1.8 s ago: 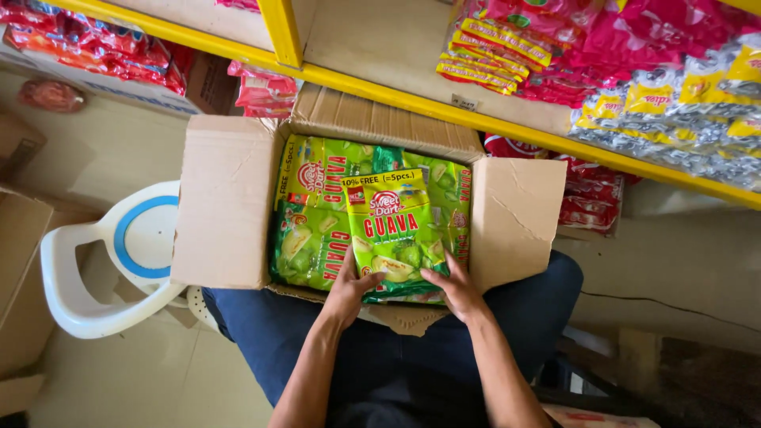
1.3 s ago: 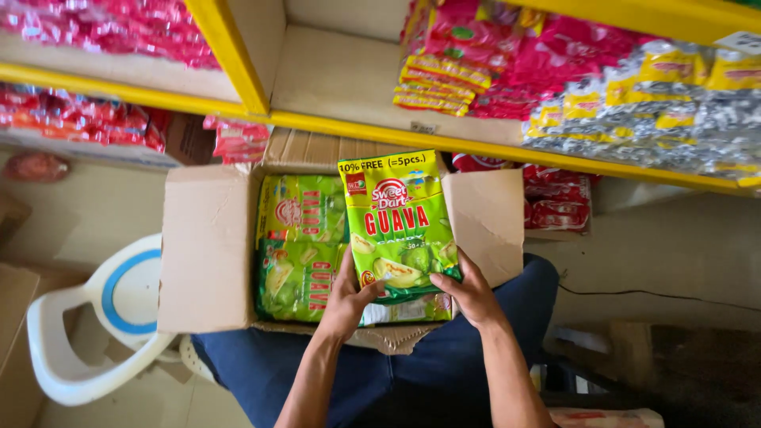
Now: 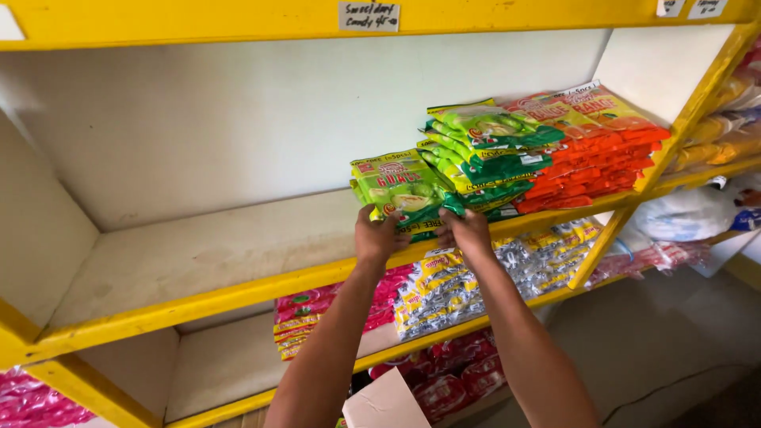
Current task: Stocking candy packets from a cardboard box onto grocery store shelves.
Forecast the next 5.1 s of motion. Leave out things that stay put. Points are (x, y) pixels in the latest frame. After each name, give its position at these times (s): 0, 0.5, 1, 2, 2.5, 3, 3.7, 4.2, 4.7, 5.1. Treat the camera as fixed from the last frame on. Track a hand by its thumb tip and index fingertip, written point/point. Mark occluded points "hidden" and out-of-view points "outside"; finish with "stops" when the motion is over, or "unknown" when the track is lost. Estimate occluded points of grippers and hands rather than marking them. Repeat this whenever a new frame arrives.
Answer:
green guava candy packet: (401, 190) (398, 193) (384, 202) stops
green guava candy packet: hidden hidden hidden outside outside outside outside outside (364, 359) (404, 241)
left hand: (398, 214)/(375, 203) (393, 209)/(374, 206) (365, 277)/(361, 276) outside outside outside outside outside outside/(346, 386) (386, 286)/(385, 256)
right hand: (442, 211)/(443, 214) (438, 214)/(436, 225) (422, 280)/(417, 282) outside outside outside outside outside (421, 402)/(413, 377) (443, 276)/(441, 251)

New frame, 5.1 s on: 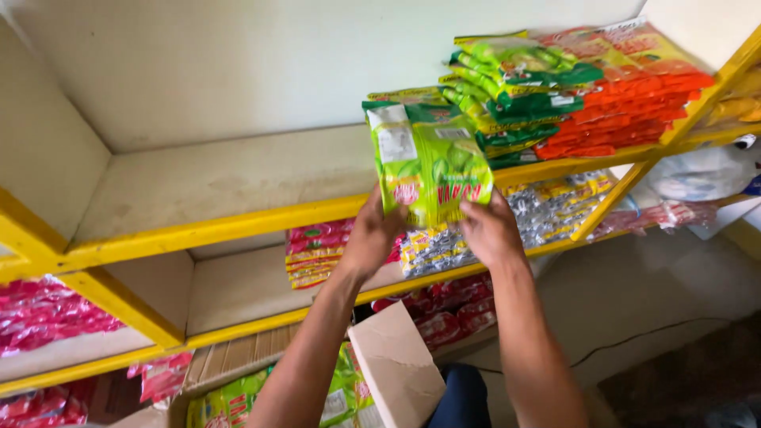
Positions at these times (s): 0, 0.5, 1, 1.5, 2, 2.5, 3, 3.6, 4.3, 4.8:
green guava candy packet: (429, 162) (430, 110) (422, 117) (422, 126) (422, 126) hidden hidden hidden hidden hidden
green guava candy packet: outside outside outside outside outside outside outside outside outside (329, 365)
left hand: (406, 208)/(407, 178) (413, 158)/(403, 154) (412, 146)/(427, 153) (404, 216)/(409, 216) (306, 404)/(312, 401) outside outside outside outside outside/(317, 384)
right hand: (464, 202)/(465, 178) (471, 152)/(460, 151) (461, 142)/(452, 146) (429, 206)/(422, 204) (352, 333)/(348, 330) (307, 417)/(305, 412) outside outside outside (383, 421)/(369, 376)

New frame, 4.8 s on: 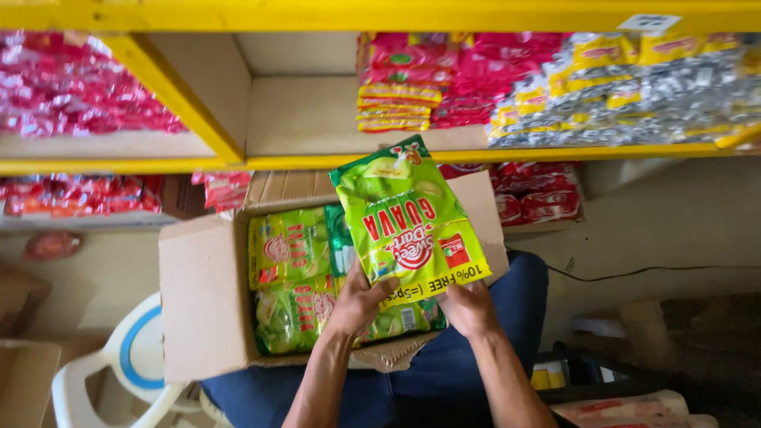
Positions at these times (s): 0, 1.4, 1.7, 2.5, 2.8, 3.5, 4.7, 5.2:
green guava candy packet: (410, 224) outside outside hidden hidden hidden hidden hidden
green guava candy packet: (341, 238) (341, 238) (341, 238) (341, 238) (341, 238) (342, 247) (318, 316) (338, 324)
left hand: (398, 282)/(387, 239) outside outside (361, 191)/(368, 192) (330, 275)/(329, 273) (327, 297)/(328, 290) (328, 333)/(328, 312) (320, 314)/(318, 298)
right hand: (453, 290)/(443, 245) outside outside (425, 178)/(419, 170) (375, 241)/(372, 232) (355, 273)/(359, 270) (371, 293)/(367, 291) (364, 313)/(367, 296)

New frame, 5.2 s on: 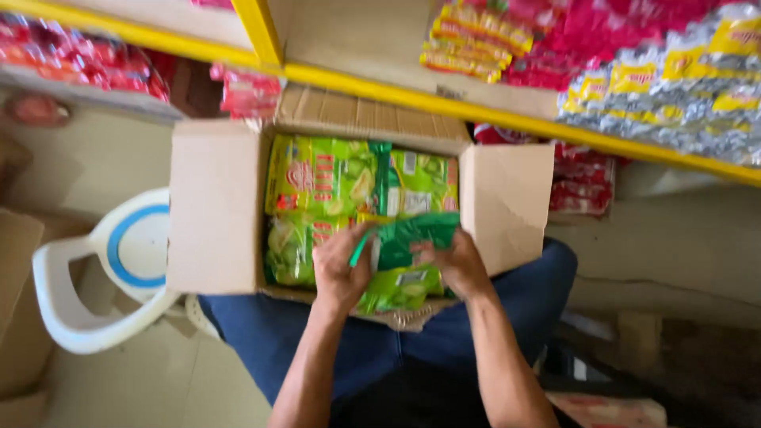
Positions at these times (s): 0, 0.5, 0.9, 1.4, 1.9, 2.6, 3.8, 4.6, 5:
green guava candy packet: (407, 259) (399, 227) (396, 228) (439, 189) outside outside outside stops
left hand: (370, 241)/(371, 223) (377, 255)/(373, 242) (375, 262)/(354, 228) (412, 258)/(390, 185) (609, 182)/(643, 68) outside outside/(721, 9) (345, 192)/(352, 195) (317, 217)/(322, 214)
right hand: (415, 249)/(419, 232) (419, 218)/(420, 203) (424, 275)/(429, 236) (475, 256)/(483, 204) (719, 209)/outside outside outside (438, 171)/(440, 160) (353, 191)/(371, 168)

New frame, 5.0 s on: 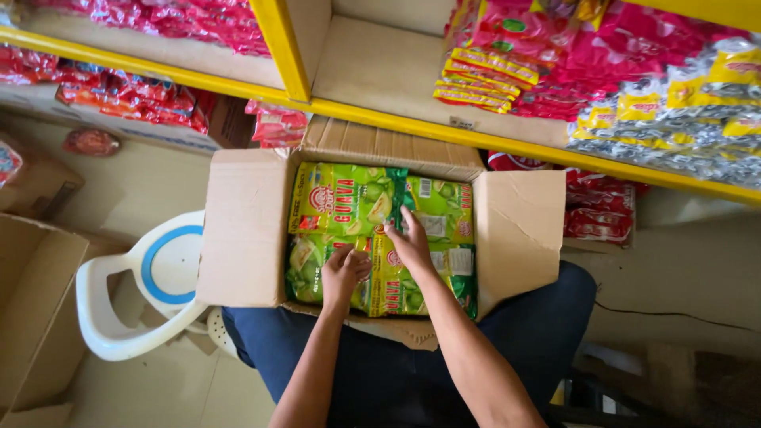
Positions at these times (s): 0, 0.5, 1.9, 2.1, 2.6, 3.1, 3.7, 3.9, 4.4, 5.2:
green guava candy packet: (345, 200) (352, 216) (413, 276) (437, 259) (554, 225) outside outside outside outside outside
left hand: (352, 251)/(357, 248) (347, 249)/(361, 255) (397, 313)/(377, 271) (411, 299)/(387, 247) (491, 261)/(481, 190) (705, 166)/outside outside outside outside outside
right hand: (385, 227)/(402, 205) (395, 232)/(401, 232) (446, 294)/(441, 262) (474, 293)/(472, 248) (581, 269)/(601, 210) outside outside outside outside outside

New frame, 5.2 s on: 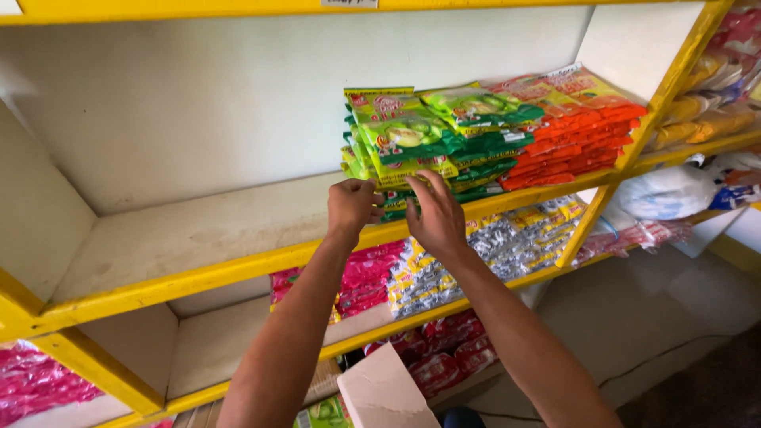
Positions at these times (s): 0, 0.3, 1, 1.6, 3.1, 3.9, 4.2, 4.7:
green guava candy packet: outside outside outside outside outside (323, 390) (346, 348) (394, 188)
left hand: (371, 178)/(377, 190) (337, 247)/(342, 255) outside outside outside outside/(299, 396) (336, 406)/(314, 353) (378, 225)/(356, 171)
right hand: (409, 202)/(410, 177) (367, 261)/(366, 243) outside outside outside outside/(364, 389) (396, 416)/(390, 385) (438, 247)/(435, 232)

